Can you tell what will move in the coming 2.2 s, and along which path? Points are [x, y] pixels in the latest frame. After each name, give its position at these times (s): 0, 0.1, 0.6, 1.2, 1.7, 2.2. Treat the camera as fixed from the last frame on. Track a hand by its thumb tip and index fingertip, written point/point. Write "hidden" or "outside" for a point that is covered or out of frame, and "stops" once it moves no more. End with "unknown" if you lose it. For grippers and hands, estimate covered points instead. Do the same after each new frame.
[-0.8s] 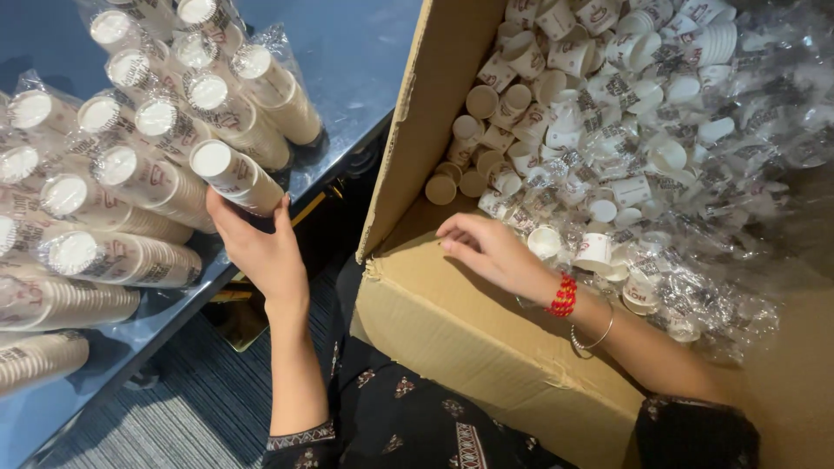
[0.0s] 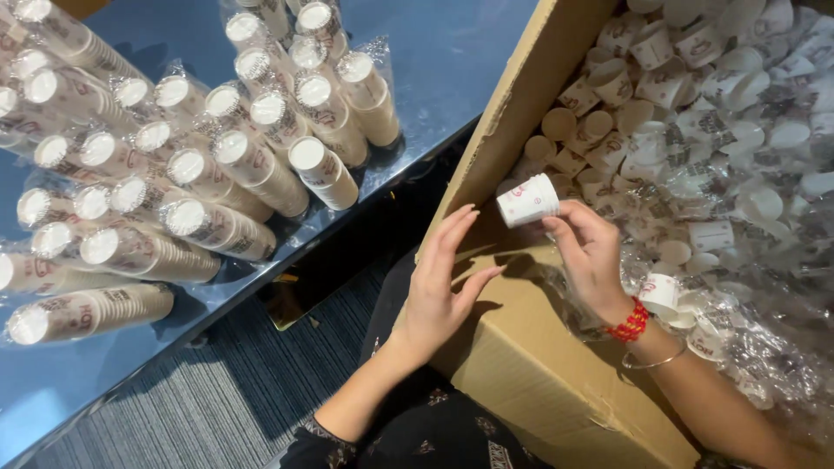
white paper cup with red print: [528, 201] [508, 224] [276, 181] [300, 148] [305, 151] [309, 159]
left hand: [497, 268]/[476, 217] [505, 277]/[468, 205] [324, 182]/[227, 171] [335, 153]/[276, 133] [335, 160]/[289, 144] [350, 178]/[288, 170]
right hand: [550, 223]/[543, 215] [543, 235]/[524, 239] [491, 268]/[476, 260] [477, 282]/[468, 281] [450, 287]/[437, 278] [450, 369]/[438, 362]

